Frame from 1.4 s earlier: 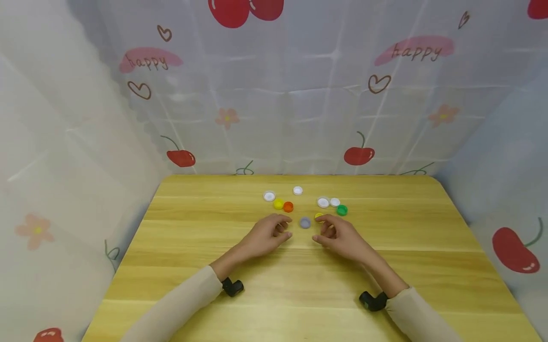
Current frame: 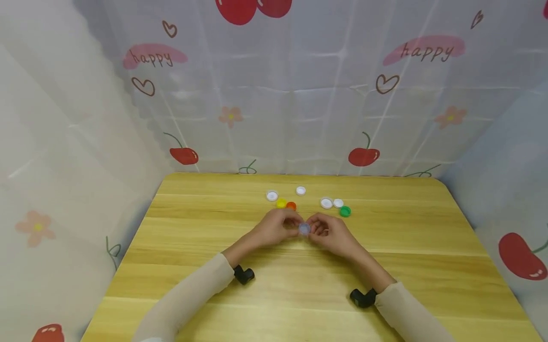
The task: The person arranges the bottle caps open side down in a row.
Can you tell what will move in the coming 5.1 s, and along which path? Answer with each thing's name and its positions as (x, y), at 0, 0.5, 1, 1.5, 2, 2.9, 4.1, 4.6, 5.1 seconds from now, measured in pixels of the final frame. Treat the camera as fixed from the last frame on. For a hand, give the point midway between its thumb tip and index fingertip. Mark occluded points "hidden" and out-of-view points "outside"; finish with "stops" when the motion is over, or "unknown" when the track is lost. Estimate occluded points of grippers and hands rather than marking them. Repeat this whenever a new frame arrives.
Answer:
gray bottle cap: (304, 229) (303, 243) (303, 246) (298, 249) (297, 248) (297, 254) (294, 253) (266, 256) (231, 263)
left hand: (306, 229) (304, 244) (299, 242) (295, 248) (294, 248) (295, 253) (293, 254) (266, 258) (232, 266)
right hand: (309, 231) (308, 245) (308, 249) (304, 251) (302, 250) (304, 253) (297, 255) (270, 259) (238, 265)

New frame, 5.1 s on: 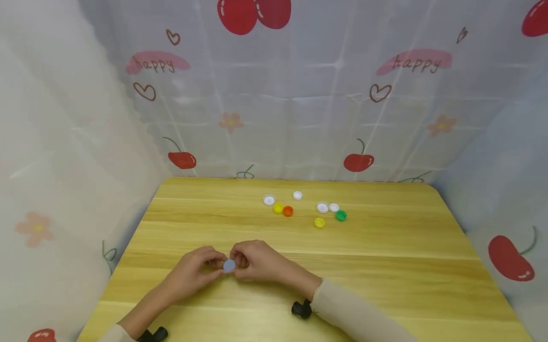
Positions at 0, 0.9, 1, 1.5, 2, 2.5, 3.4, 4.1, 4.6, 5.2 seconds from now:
orange bottle cap: (288, 211) (288, 211) (288, 211) (288, 211) (288, 211) (288, 211) (284, 213) (289, 234) (290, 237) (289, 241)
left hand: (230, 269) (221, 270) (221, 270) (229, 267) (265, 237) (283, 218) (285, 214) (290, 235) (289, 237) (285, 243)
right hand: (236, 267) (225, 268) (225, 269) (228, 264) (269, 226) (290, 212) (288, 215) (293, 236) (293, 241) (293, 243)

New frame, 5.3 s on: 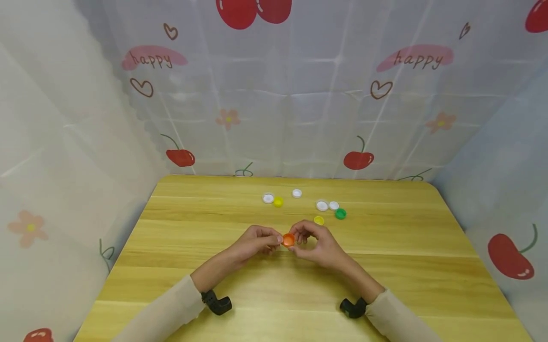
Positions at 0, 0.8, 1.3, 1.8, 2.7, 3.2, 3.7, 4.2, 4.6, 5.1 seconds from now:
orange bottle cap: (289, 240) (288, 250) (289, 251) (291, 247) (272, 260) (246, 271) (239, 269) stops
left hand: (284, 243) (286, 250) (288, 252) (289, 250) (272, 263) (247, 275) (240, 274) (241, 274) (256, 249) (274, 210)
right hand: (292, 243) (294, 251) (295, 252) (296, 250) (277, 264) (250, 273) (243, 271) (245, 271) (266, 243) (286, 207)

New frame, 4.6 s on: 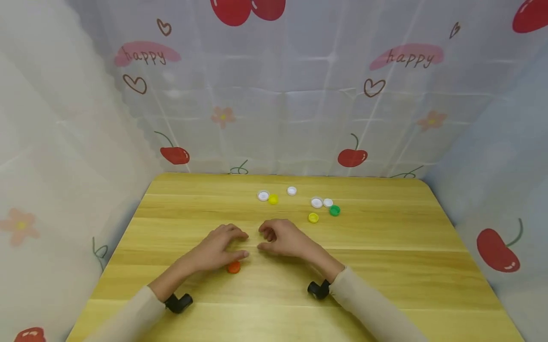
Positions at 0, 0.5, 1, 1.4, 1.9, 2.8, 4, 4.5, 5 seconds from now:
yellow bottle cap: (273, 199) (273, 199) (272, 202) (271, 203) (275, 208) (288, 244) (283, 250) (282, 244) (287, 247)
left hand: (251, 246) (269, 208) (272, 204) (271, 205) (276, 210) (289, 246) (281, 251) (279, 246) (283, 246)
right hand: (261, 240) (281, 204) (276, 203) (276, 206) (281, 210) (294, 247) (288, 253) (289, 246) (292, 248)

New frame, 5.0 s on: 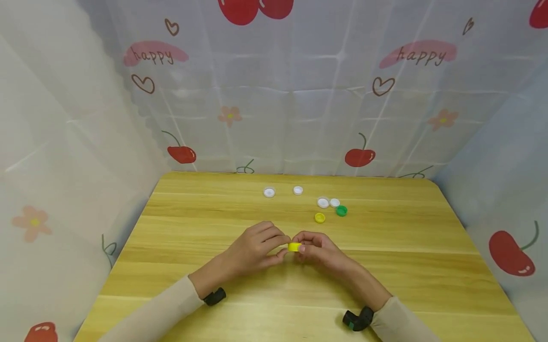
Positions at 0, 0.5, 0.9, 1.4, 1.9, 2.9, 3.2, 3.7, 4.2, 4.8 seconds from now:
yellow bottle cap: (294, 247) (295, 244) (292, 247) (281, 258) (264, 265) (259, 269) stops
left hand: (290, 247) (294, 246) (291, 250) (280, 262) (264, 267) (261, 273) (264, 247) (261, 195) (268, 193) (269, 195)
right hand: (298, 249) (301, 246) (297, 250) (286, 263) (269, 268) (263, 270) (273, 243) (275, 204) (274, 194) (274, 196)

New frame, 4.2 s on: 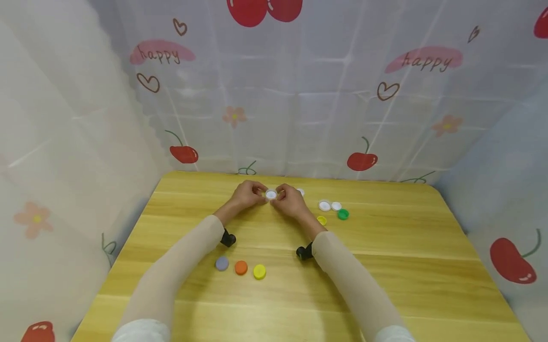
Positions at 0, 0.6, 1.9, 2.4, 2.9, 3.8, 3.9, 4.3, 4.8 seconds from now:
white bottle cap: (271, 195) (271, 196) (297, 244) (297, 246) (293, 240) (292, 241) (293, 239) (298, 239) (296, 243)
left hand: (270, 195) (271, 197) (293, 245) (290, 248) (288, 242) (284, 243) (286, 243) (293, 244) (294, 248)
right hand: (276, 196) (276, 198) (300, 247) (301, 250) (298, 242) (296, 240) (297, 240) (301, 243) (299, 247)

